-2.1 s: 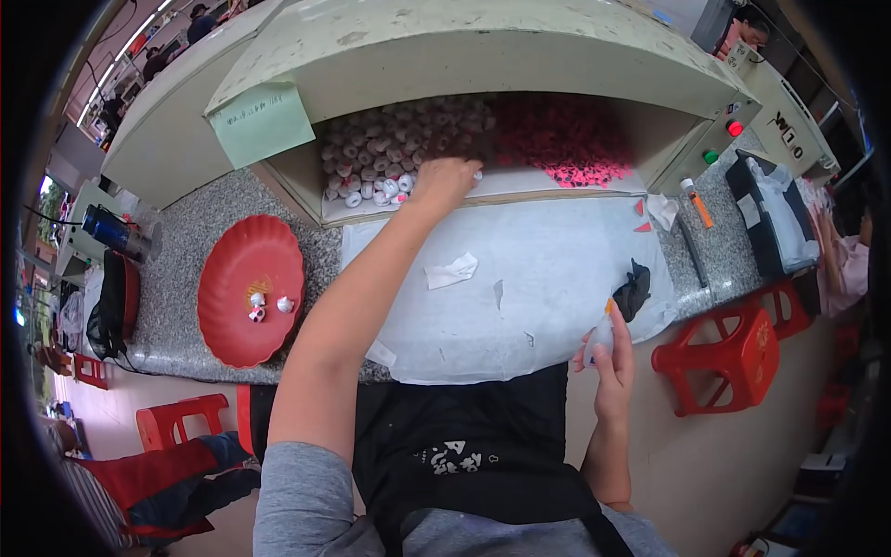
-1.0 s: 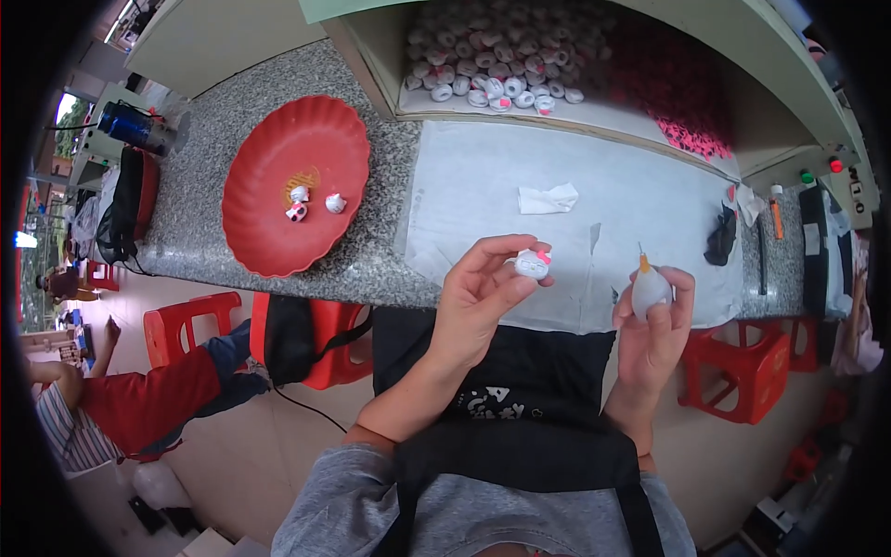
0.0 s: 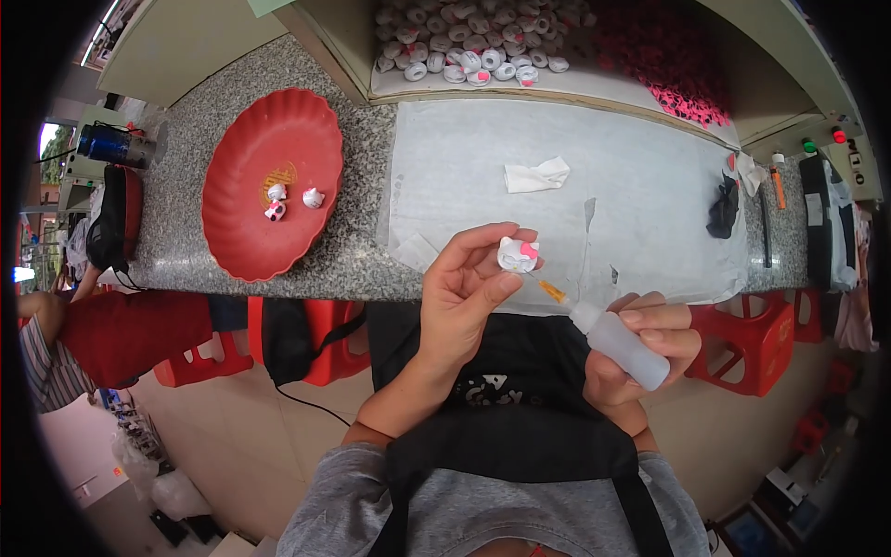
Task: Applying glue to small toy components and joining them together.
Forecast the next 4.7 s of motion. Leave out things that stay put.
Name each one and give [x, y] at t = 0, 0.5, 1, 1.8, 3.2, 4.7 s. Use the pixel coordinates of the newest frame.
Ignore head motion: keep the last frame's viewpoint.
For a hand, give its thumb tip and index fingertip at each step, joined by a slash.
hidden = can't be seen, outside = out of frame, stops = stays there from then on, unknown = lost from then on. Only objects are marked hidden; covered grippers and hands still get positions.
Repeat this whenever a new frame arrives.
translucent glue bottle with orange needle tip: [621, 345] [611, 356] [610, 359] [617, 357] [634, 333] [619, 263]
white toy cat head with pink bow: [518, 255] [521, 259] [523, 261] [527, 263] [518, 258] [509, 238]
right hand: [590, 374]/[645, 335] [576, 381]/[636, 349] [578, 380]/[637, 353] [570, 372]/[645, 357] [608, 344]/[659, 324] [569, 262]/[576, 255]

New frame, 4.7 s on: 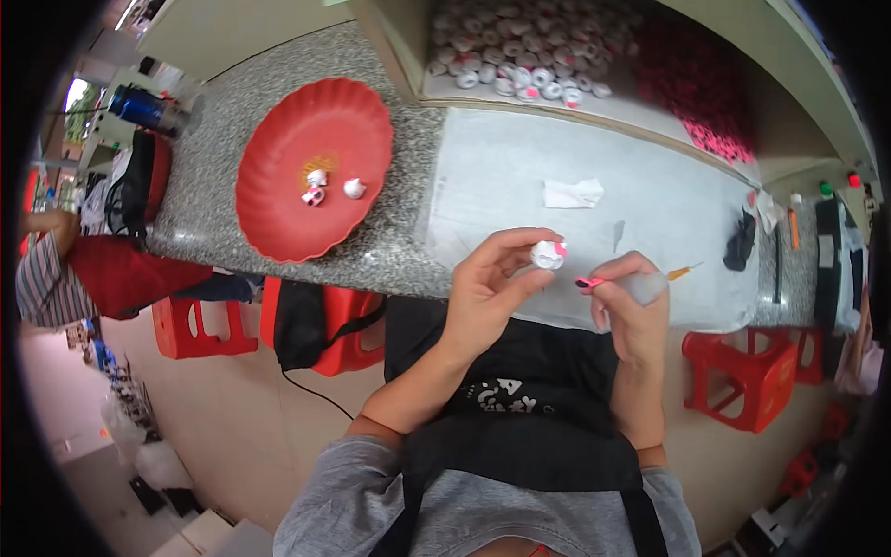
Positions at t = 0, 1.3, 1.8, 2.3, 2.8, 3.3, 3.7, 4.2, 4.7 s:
translucent glue bottle with orange needle tip: [645, 287] [609, 309] [616, 309] [620, 314] [626, 317] [618, 304] [618, 300] [609, 282] [627, 247]
white toy cat head with pink bow: [548, 253] [576, 284] [582, 298] [580, 303] [585, 312] [582, 296] [581, 291] [560, 266] [518, 251]
small pink and black toy piece: [588, 283] [584, 296] [593, 306] [588, 309] [596, 320] [587, 303] [588, 298] [566, 275] [518, 258]
left hand: [547, 278]/[544, 238] [553, 300]/[557, 263] [559, 313]/[568, 283] [565, 318]/[571, 291] [565, 327]/[574, 302] [566, 315]/[574, 283] [561, 308]/[569, 274] [540, 284]/[541, 253] [523, 268]/[516, 234]
right hand: [599, 282]/[606, 276] [564, 313]/[579, 261] [571, 315]/[574, 282] [573, 318]/[578, 286] [578, 331]/[582, 300] [584, 312]/[573, 278] [582, 302]/[574, 275] [573, 288]/[566, 255] [585, 233]/[588, 221]

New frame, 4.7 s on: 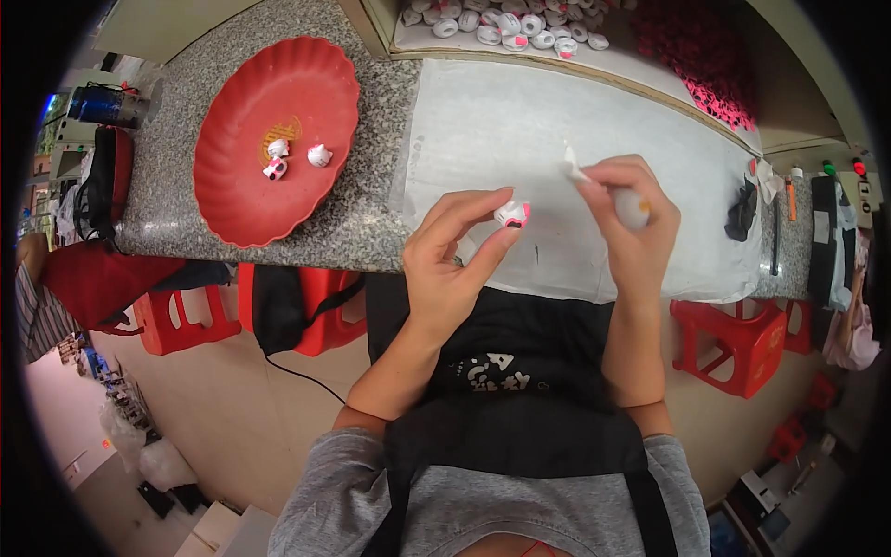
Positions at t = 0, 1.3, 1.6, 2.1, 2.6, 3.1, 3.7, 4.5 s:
translucent glue bottle with orange needle tip: [632, 207] [597, 264] [604, 267] [609, 277] [618, 254] [643, 269] [691, 279] [653, 354]
white toy cat head with pink bow: [512, 213] [561, 241] [564, 251] [556, 267] [301, 139] [301, 95] stops
small pink and black toy piece: [514, 223] [549, 253] [555, 260] [559, 279] [409, 166] [303, 100] stops
white toy cat head with pink bow: hidden hidden hidden hidden hidden hidden [535, 220] [543, 254]
crumpled white tissue: [574, 164] [596, 198] stops
left hand: [514, 231]/[505, 192] [530, 252]/[532, 214] [540, 266]/[539, 227] [552, 277]/[551, 244] [309, 135]/[297, 109] [589, 46]/[599, 35] [536, 242]/[530, 193] [544, 283]/[531, 218]
right hand: [584, 191]/[588, 178] [548, 258]/[554, 217] [558, 261]/[555, 225] [564, 281]/[565, 242] [580, 251]/[579, 212] [635, 282]/[645, 242] [696, 294]/[701, 256] [622, 396]/[680, 341]

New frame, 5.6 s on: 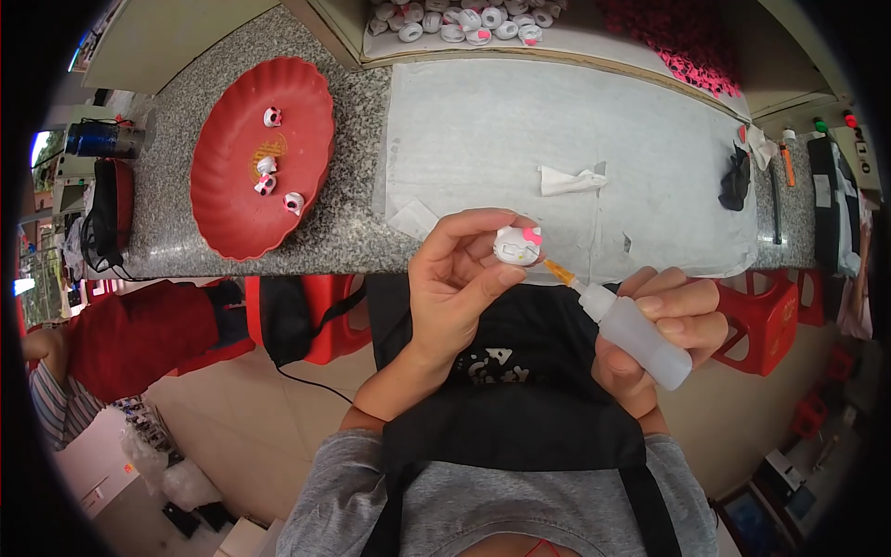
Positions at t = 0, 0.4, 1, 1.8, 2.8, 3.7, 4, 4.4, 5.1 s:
translucent glue bottle with orange needle tip: [636, 337] [629, 332] [628, 338] [619, 340] [631, 327] [692, 252] [657, 61] [625, 32] [615, 237]
white toy cat head with pink bow: [518, 245] [509, 241] [520, 241] [523, 244] [523, 237] [503, 221] [480, 202] [486, 194] [526, 219]
left hand: [523, 273]/[503, 212] [515, 271]/[488, 210] [520, 270]/[505, 206] [530, 271]/[522, 225] [516, 264]/[516, 205] [502, 244]/[496, 190] [479, 225]/[465, 169] [487, 217]/[475, 167] [518, 239]/[523, 197]
right hand: [607, 375]/[666, 328] [599, 363]/[658, 324] [602, 361]/[661, 327] [580, 376]/[652, 334] [608, 357]/[662, 314] [668, 269]/[707, 242] [636, 60]/[641, 40] [621, 38]/[626, 25] [559, 237]/[566, 231]

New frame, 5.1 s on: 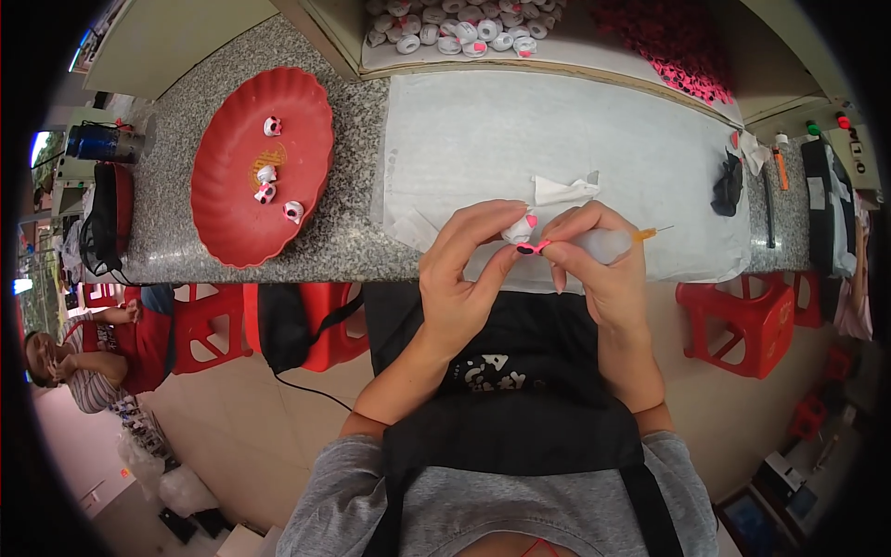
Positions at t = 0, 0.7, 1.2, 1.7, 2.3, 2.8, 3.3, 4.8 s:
translucent glue bottle with orange needle tip: [606, 245] [590, 260] [586, 264] [585, 268] [583, 267] [582, 255] [621, 249] [596, 240]
white toy cat head with pink bow: [519, 228] [516, 238] [531, 258] [533, 261] [528, 260] [529, 242] [560, 254] [527, 222]
small pink and black toy piece: [530, 248] [515, 251] [531, 270] [530, 272] [522, 271] [521, 254] [569, 263] [535, 227]
left hand: [511, 248]/[516, 208] [512, 261]/[510, 219] [519, 276]/[526, 241] [518, 277]/[524, 246] [516, 281]/[521, 243] [506, 263]/[508, 227] [544, 278]/[554, 251] [511, 226]/[522, 209]
right hand: [551, 246]/[558, 240] [540, 252]/[561, 229] [532, 276]/[532, 234] [528, 277]/[531, 241] [527, 276]/[529, 240] [526, 257]/[523, 224] [565, 262]/[570, 232] [557, 234]/[548, 208]

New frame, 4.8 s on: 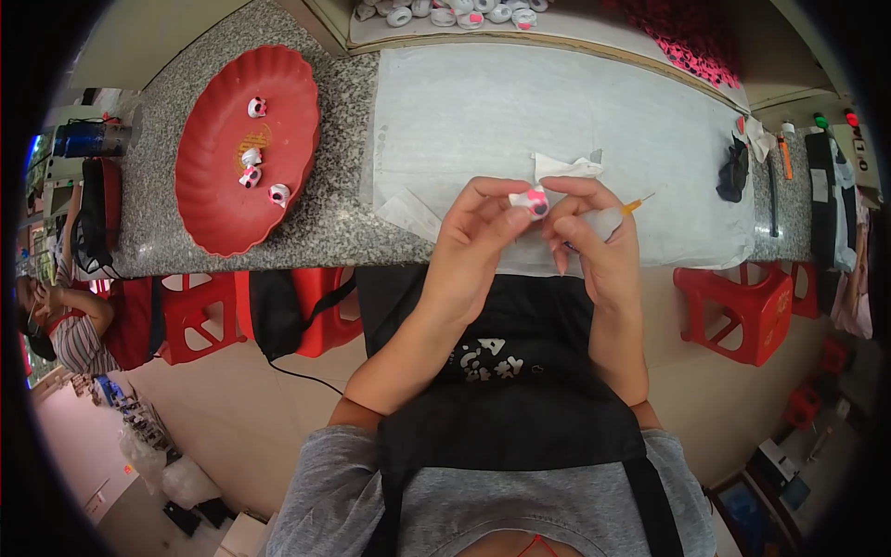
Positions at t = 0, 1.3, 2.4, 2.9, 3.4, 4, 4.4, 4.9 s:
translucent glue bottle with orange needle tip: [601, 223] [654, 243] [663, 147] stops
white toy cat head with pink bow: [529, 202] [276, 150] stops
white toy cat head with pink bow: hidden hidden [465, 179] [462, 166] [462, 168] [462, 170] [464, 166] outside
left hand: [514, 206]/[526, 189] outside [453, 192]/[456, 162] [450, 174]/[450, 146] unknown
right hand: [562, 215]/[553, 188] [639, 266]/[651, 228] [647, 159]/[658, 132] [782, 146]/[799, 147] [775, 128]/[787, 135] [768, 125]/[781, 132] [775, 130]/[787, 136] [778, 134]/[790, 139]

